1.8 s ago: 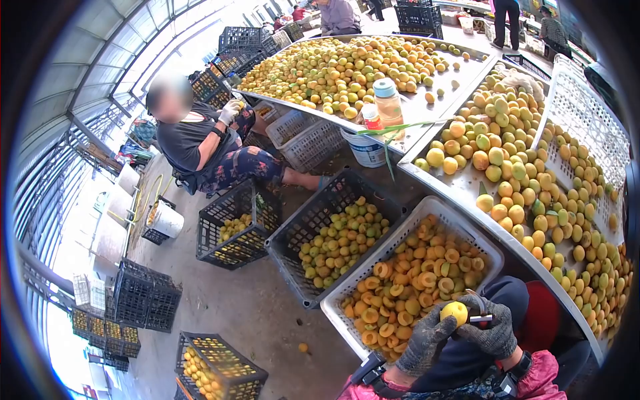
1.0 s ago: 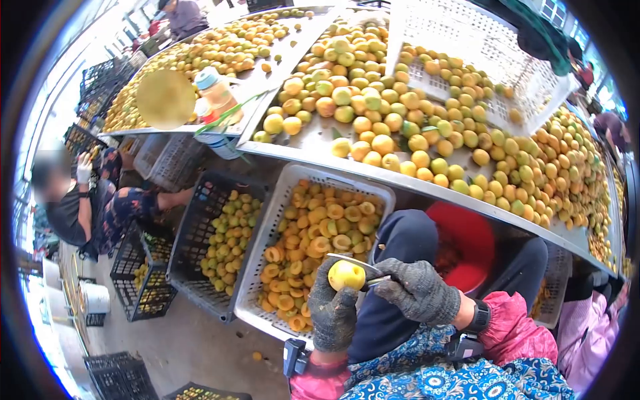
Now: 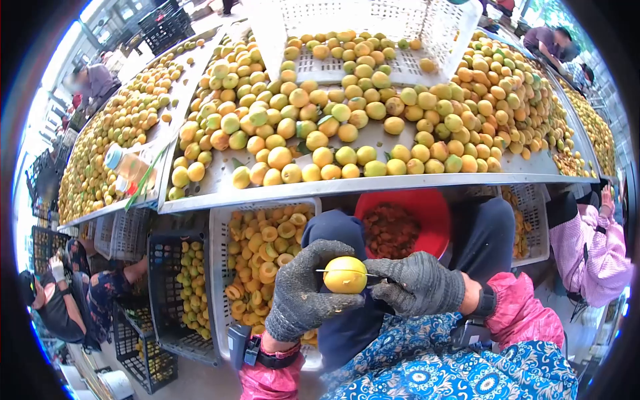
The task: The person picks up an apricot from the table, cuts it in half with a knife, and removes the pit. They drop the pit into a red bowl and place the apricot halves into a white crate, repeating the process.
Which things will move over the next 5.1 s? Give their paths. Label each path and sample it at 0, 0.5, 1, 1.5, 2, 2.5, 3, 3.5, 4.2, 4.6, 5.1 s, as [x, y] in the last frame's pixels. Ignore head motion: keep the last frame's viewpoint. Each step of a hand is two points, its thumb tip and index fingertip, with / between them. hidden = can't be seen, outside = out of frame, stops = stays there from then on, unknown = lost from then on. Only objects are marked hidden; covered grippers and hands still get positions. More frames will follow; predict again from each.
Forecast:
curved pitting knife: [372, 276] [418, 243] [446, 236] [436, 225] [471, 233] [450, 238] [438, 216] [471, 201] [469, 192] [461, 219] [458, 189]
yellow apricot: [345, 275] [392, 235] [435, 223] [427, 216] [443, 241] [434, 235] [423, 220] [433, 232] [414, 276] [423, 276] [430, 269]
left hand: [369, 303]/[348, 254] [399, 251]/[397, 214] [451, 235]/[433, 213] [443, 228]/[426, 206] [448, 246]/[439, 229] [424, 226]/[422, 225] [404, 213]/[416, 220] [438, 223]/[435, 218] [402, 251]/[413, 252] [434, 267]/[426, 250] [437, 254]/[432, 239]
right hand: [373, 296]/[363, 266] [415, 263]/[406, 216] [436, 258]/[442, 207] [435, 243]/[435, 204] [470, 252]/[459, 217] [440, 245]/[439, 216] [425, 223]/[422, 208] [466, 195]/[444, 207] [449, 187]/[430, 189] [435, 237]/[428, 232] [446, 184]/[440, 197]

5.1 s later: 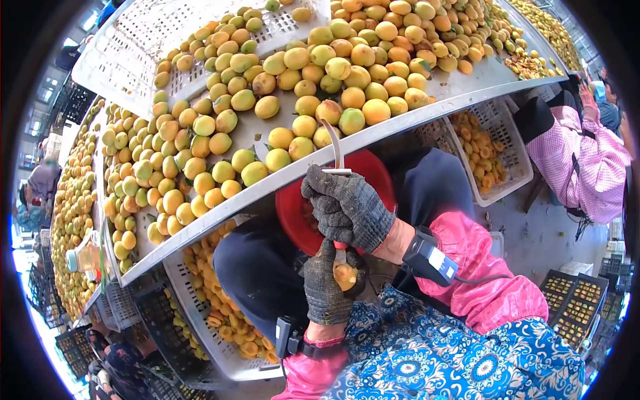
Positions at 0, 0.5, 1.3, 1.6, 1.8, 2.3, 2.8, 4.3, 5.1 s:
curved pitting knife: [338, 170] [345, 162] [312, 227] [325, 216] [326, 207] [334, 191] [321, 178] [459, 125] [529, 233]
yellow apricot: [345, 275] [307, 223] [191, 303] hidden hidden hidden hidden hidden hidden
orange-yellow apricot: [174, 202] [174, 202] [174, 202] [174, 202] [174, 202] [170, 199] [289, 184] hidden [504, 232]
left hand: [349, 254]/[340, 235] [293, 203]/[302, 199] [170, 295]/[171, 285] [157, 227]/[149, 222] [178, 198]/[162, 198] [178, 199]/[161, 196] [266, 196]/[265, 189] [345, 210]/[336, 202] [503, 247]/[503, 212]
right hand: [315, 172]/[312, 194] [309, 179]/[313, 177] [314, 244]/[312, 229] [326, 231]/[323, 212] [330, 221]/[326, 201] [341, 204]/[334, 188] [320, 193]/[314, 178] [457, 125]/[441, 132] [526, 240]/[517, 218]

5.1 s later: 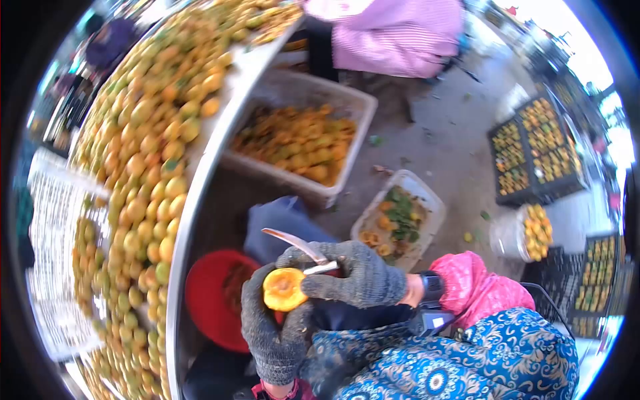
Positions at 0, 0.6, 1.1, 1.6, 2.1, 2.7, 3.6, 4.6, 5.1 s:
curved pitting knife: [318, 260] [426, 249] [428, 253] [430, 251] [424, 257] [372, 264] [275, 366] outside outside
orange-yellow apricot: [285, 289] [396, 236] [416, 243] [424, 244] [437, 249] [350, 274] [252, 392] outside outside
left hand: [301, 300]/[270, 269] [410, 248]/[396, 227] [428, 252]/[420, 241] [437, 252]/[423, 243] [449, 260]/[439, 237] [371, 284]/[344, 253] [270, 399]/[237, 386] outside outside
right hand: [304, 286]/[285, 263] [419, 254]/[414, 236] [425, 255]/[424, 237] [422, 260]/[426, 229] [423, 260]/[423, 255] [377, 279]/[362, 266] [290, 372]/[275, 361] outside outside

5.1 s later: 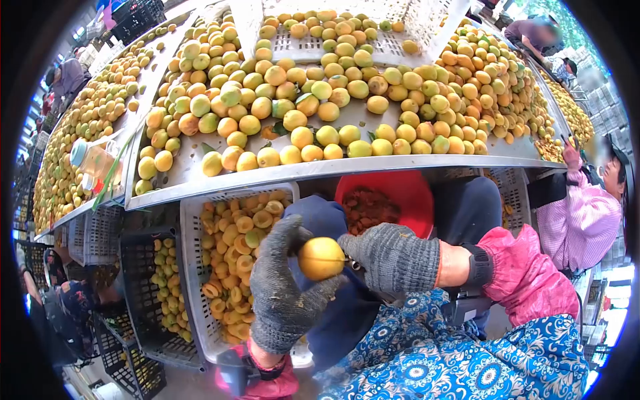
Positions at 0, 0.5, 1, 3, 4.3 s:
curved pitting knife: [350, 261] [275, 294] [262, 287] [442, 209] [474, 214]
orange-yellow apricot: [321, 259] [258, 287] [247, 295] [429, 211] [442, 226]
left hand: [344, 281]/[299, 220] [278, 287]/[253, 274] [254, 300]/[252, 283] [424, 205]/[428, 201] [436, 198]/[431, 202]
right hand: [357, 270]/[345, 251] [292, 300]/[251, 268] [266, 301]/[236, 278] [436, 220]/[428, 209] [464, 221]/[460, 213]

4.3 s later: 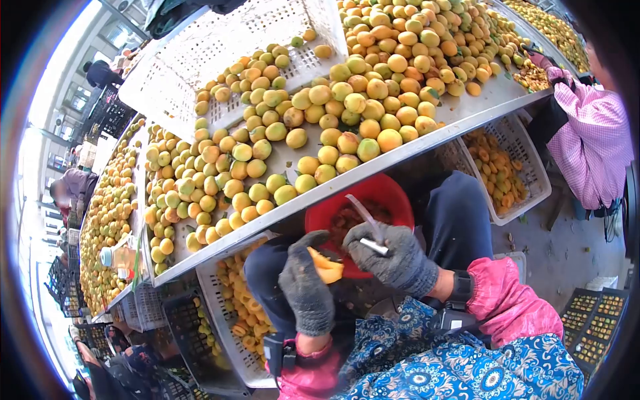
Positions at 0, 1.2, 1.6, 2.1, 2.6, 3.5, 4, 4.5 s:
curved pitting knife: [375, 238] [372, 195] [374, 187] [395, 221] [400, 247] [391, 241] [379, 241] [369, 235]
yellow apricot: [296, 138] [297, 139] [300, 150] [374, 218] [377, 248] [372, 233] [365, 235] [361, 237]
left hand: [294, 248]/[317, 242] [305, 138]/[291, 133] [309, 150]/[301, 146] [382, 231]/[369, 202] [388, 266]/[378, 233] [390, 242]/[368, 219] [377, 240]/[363, 223] [377, 239]/[359, 223]
right hand: [356, 252]/[351, 244] [368, 207]/[360, 194] [376, 202]/[371, 195] [395, 238]/[394, 228] [402, 262]/[402, 249] [393, 256]/[382, 210] [385, 262]/[373, 216] [377, 257]/[366, 215]

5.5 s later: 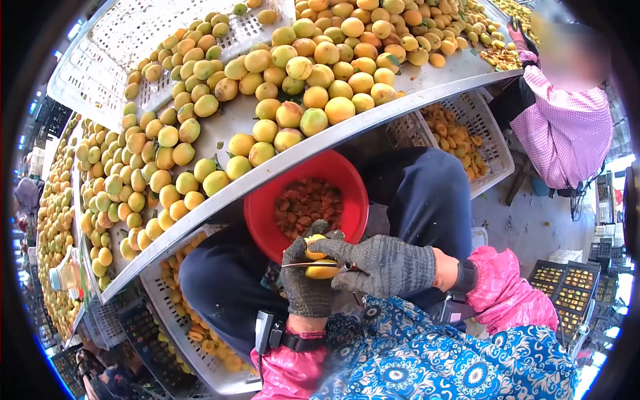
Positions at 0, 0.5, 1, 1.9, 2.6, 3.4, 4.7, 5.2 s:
curved pitting knife: [340, 265] [375, 164] [357, 162] [338, 155] [339, 180] [344, 249] [328, 264] [314, 231]
yellow apricot: [320, 260] [357, 267] [364, 261] [347, 255] [335, 267] [319, 259] [181, 297] hidden
left hand: [300, 245]/[317, 227] [364, 270]/[363, 243] [367, 256]/[367, 238] [355, 252]/[352, 235] [299, 245]/[338, 238] [278, 240]/[300, 231] [131, 278]/[150, 270] [121, 233]/[120, 230]
right hand: [340, 275]/[319, 245] [375, 159]/[344, 155] [345, 164]/[327, 171] [334, 153]/[315, 174] [317, 193]/[310, 182] [333, 268]/[334, 250] [298, 281]/[290, 263] [310, 243]/[318, 231]

